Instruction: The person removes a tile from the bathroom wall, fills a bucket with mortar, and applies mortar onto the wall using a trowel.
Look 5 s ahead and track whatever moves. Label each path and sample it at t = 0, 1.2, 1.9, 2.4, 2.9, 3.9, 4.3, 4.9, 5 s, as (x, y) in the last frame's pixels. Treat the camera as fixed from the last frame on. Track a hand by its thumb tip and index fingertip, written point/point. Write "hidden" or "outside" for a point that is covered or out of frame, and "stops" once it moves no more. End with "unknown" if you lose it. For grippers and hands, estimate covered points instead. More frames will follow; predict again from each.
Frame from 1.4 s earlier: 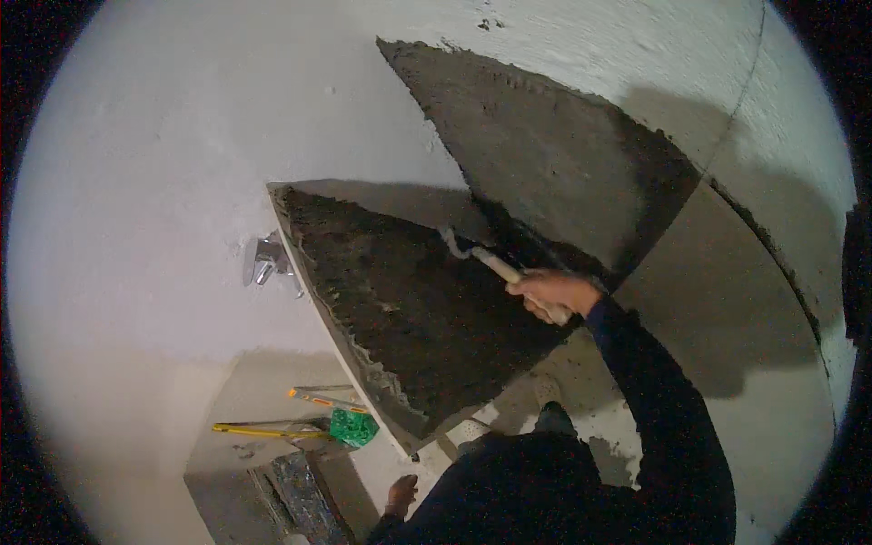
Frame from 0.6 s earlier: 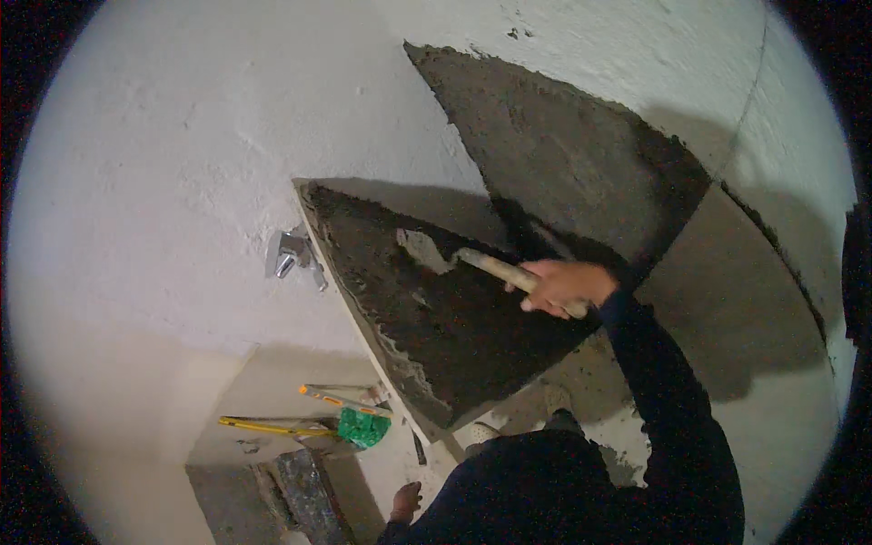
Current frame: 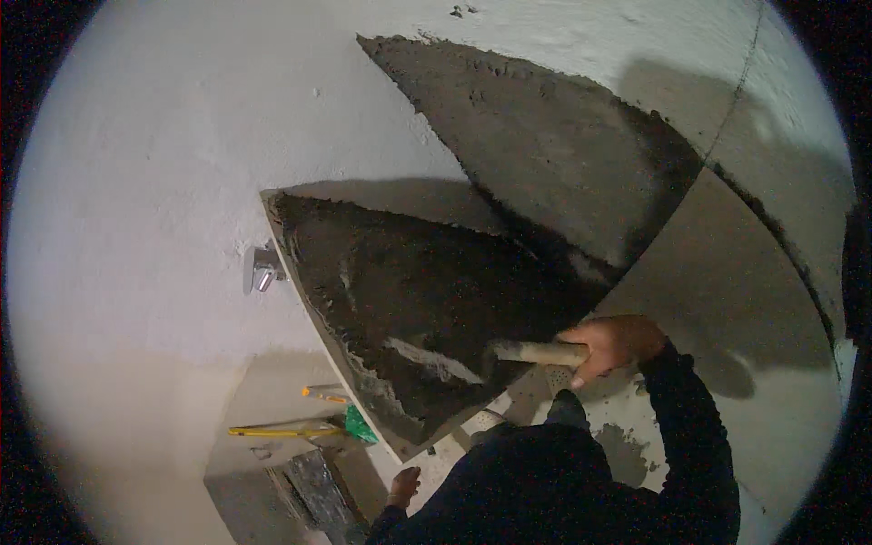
wooden-handled trowel: (501, 350) (354, 194) (358, 196) (420, 261) (516, 377) (473, 275) (459, 239) (414, 210) (436, 218)
left hand: (419, 472)/(419, 470) (431, 490)/(432, 490) (429, 491)/(427, 490) (422, 483)/(420, 481) (421, 460)/(421, 460) (425, 482)/(425, 482) (421, 482)/(419, 482) (430, 500)/(429, 498) (431, 503)/(429, 501)
right hand: (575, 383)/(555, 349) (402, 226)/(395, 209) (410, 229)/(396, 216) (500, 303)/(473, 278) (602, 406)/(580, 367) (533, 310)/(522, 298) (489, 255)/(477, 232) (430, 213)/(430, 213) (444, 221)/(451, 225)

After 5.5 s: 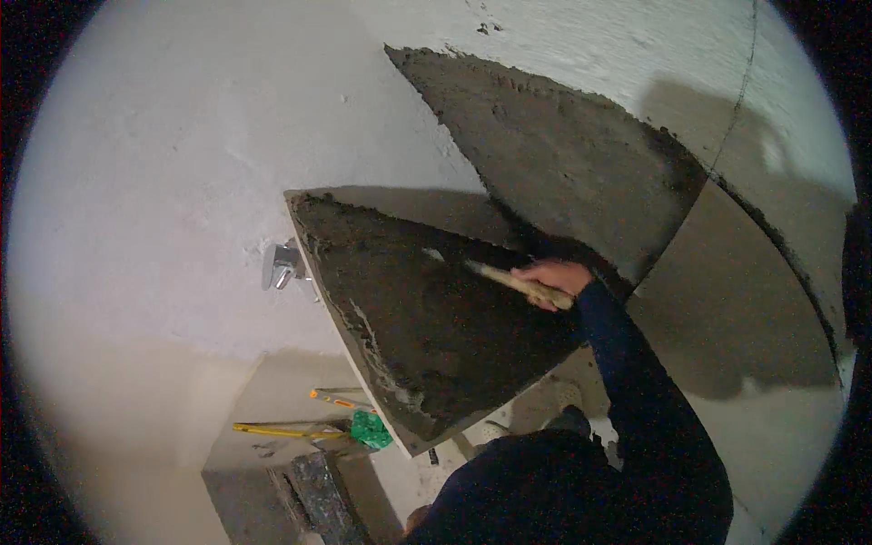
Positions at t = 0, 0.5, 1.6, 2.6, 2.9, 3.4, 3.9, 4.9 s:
wooden-handled trowel: (488, 271) (514, 355) (559, 353) (525, 427) (489, 372) (479, 352) (477, 383) (410, 411)
left hand: (437, 511)/(434, 505) (420, 485)/(421, 485) (426, 486)/(425, 479) (425, 466)/(427, 459) (489, 464)/(492, 454) (511, 460)/(523, 454) (513, 464)/(527, 458) (424, 485)/(435, 483)
right hand: (518, 274)/(530, 293) (577, 366)/(559, 351) (603, 369)/(607, 378) (533, 457)/(537, 460) (501, 385)/(503, 376) (486, 357)/(482, 353) (492, 393)/(487, 388) (431, 447)/(436, 430)

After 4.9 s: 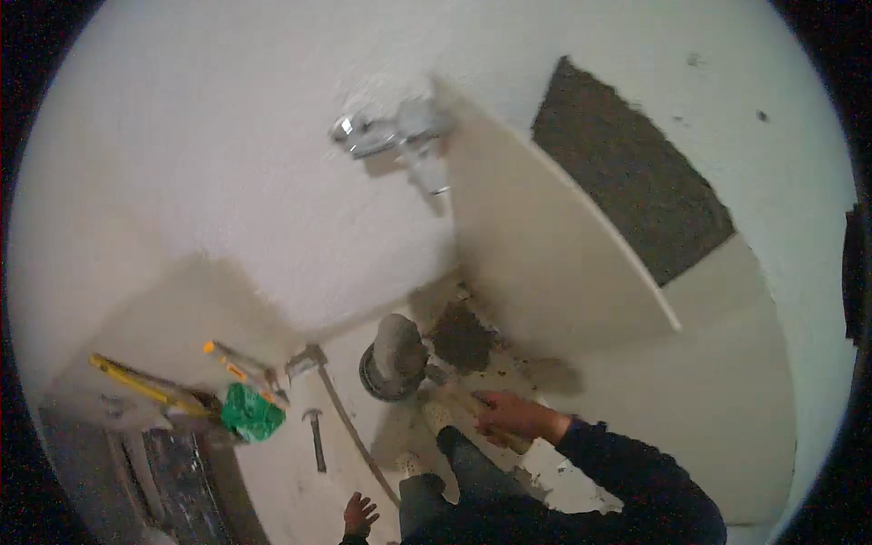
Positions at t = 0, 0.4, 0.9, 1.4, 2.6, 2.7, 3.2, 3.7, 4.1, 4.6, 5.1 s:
wooden-handled trowel: (441, 380) (696, 257) (706, 171) (607, 239) (565, 299) (567, 298) (609, 326) (610, 286) (592, 269) (641, 328) (612, 316)
left hand: (355, 492)/(361, 491) (358, 466)/(359, 465) (372, 476)/(372, 473) (390, 485)/(386, 483) (394, 499)/(385, 499) (394, 496)/(386, 496) (417, 449)/(406, 453) (419, 465)/(409, 466) (420, 486)/(409, 486) (422, 456)/(413, 459) (410, 470)/(397, 472)
right hand: (480, 422)/(470, 405) (727, 375)/(705, 360) (711, 240)/(698, 228) (620, 294)/(625, 263) (576, 327)/(565, 324) (589, 330)/(569, 324) (645, 365)/(628, 353) (627, 321)/(614, 322) (619, 312)/(605, 309) (683, 366)/(656, 352) (634, 354)/(619, 351)

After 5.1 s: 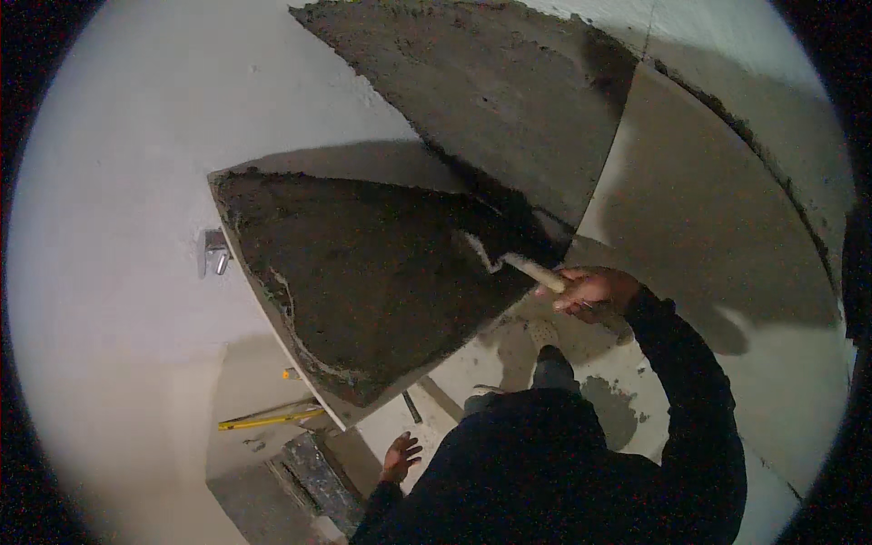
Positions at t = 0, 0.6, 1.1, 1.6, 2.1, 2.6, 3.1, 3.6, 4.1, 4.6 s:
wooden-handled trowel: (518, 262) (483, 319) (492, 239) (400, 217) (370, 184) (443, 211) (421, 215) (416, 205) (502, 243) (519, 266)
left hand: (404, 436)/(410, 435) (403, 435)/(408, 434) (401, 448)/(406, 444) (412, 456)/(414, 454) (416, 472)/(419, 467) (405, 472)/(411, 468) (409, 470)/(413, 469) (400, 451)/(405, 451) (405, 465)/(410, 462) (397, 445)/(402, 443)
right hand: (560, 310)/(550, 300) (553, 349)/(539, 313) (497, 250)/(508, 259) (448, 240)/(427, 246) (389, 206)/(394, 206) (449, 218)/(448, 207) (445, 236)/(440, 232) (433, 217)/(421, 203) (505, 253)/(509, 255) (529, 276)/(530, 280)

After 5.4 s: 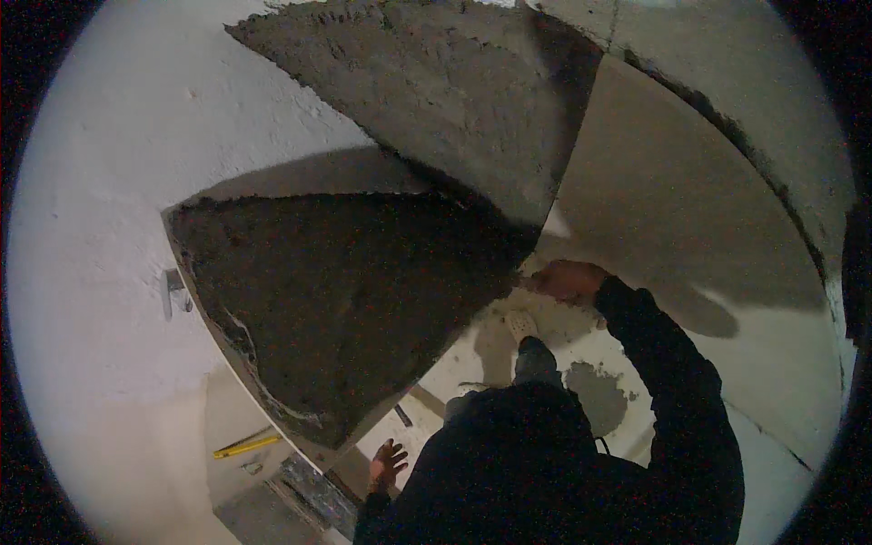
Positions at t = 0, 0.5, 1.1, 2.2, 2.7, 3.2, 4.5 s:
wooden-handled trowel: (523, 282) (484, 268) (390, 191) (276, 204) (310, 277) (386, 311) (466, 352)
left hand: (389, 444)/(392, 440) (391, 463)/(397, 458) (416, 478)/(419, 473) (414, 472)/(416, 467) (399, 456)/(404, 452) (399, 449)/(405, 446) (391, 433)/(398, 428)
right hand: (533, 290)/(538, 289) (503, 273)/(502, 283) (381, 192)/(391, 199) (301, 190)/(311, 205) (374, 269)/(346, 263) (470, 313)/(429, 297) (531, 347)/(505, 342)

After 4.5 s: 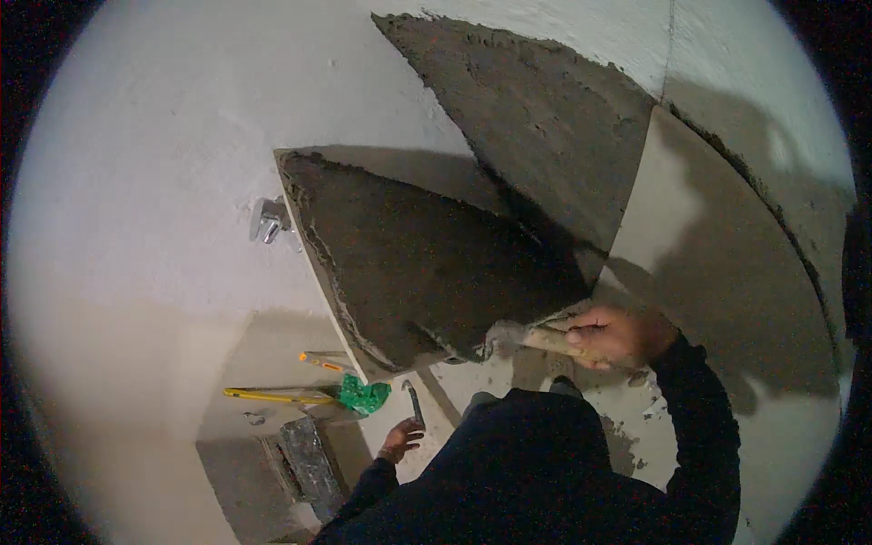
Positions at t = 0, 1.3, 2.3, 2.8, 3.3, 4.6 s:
wooden-handled trowel: (518, 335) (528, 317) (545, 300) (475, 359) (546, 382) (522, 265)
left hand: (411, 421)/(418, 421) (403, 417)/(408, 416) (409, 427)/(416, 429) (406, 413)/(414, 411) (401, 412)/(408, 409) (394, 423)/(400, 425)
right hand: (573, 343)/(552, 338) (580, 324)/(562, 310) (567, 346)/(561, 348) (504, 430)/(511, 392) (574, 441)/(582, 410) (537, 260)/(539, 282)

